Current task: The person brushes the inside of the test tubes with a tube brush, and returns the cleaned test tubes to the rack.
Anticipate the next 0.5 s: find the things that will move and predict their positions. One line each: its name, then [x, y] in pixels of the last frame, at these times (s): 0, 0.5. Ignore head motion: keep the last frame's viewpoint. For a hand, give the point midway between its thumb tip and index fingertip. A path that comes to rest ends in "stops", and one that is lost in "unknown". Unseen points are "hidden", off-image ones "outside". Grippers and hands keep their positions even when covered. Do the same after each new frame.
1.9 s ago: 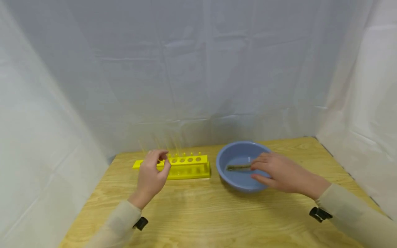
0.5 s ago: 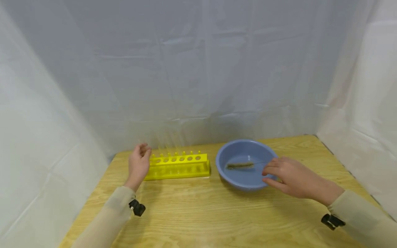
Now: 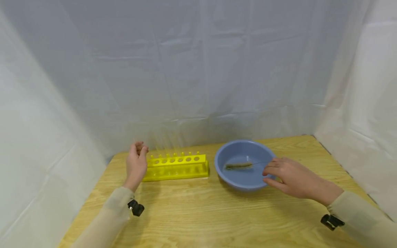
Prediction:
clear glass test tube: [141, 147] [136, 138]
left hand: [142, 143] [138, 130]

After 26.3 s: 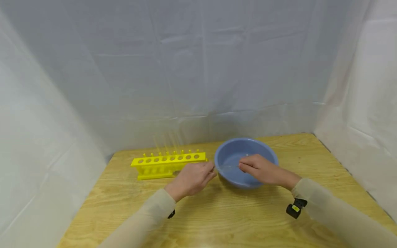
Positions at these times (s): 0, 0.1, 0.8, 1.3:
wire-handled tube brush: hidden [216, 167] [218, 168] [224, 166]

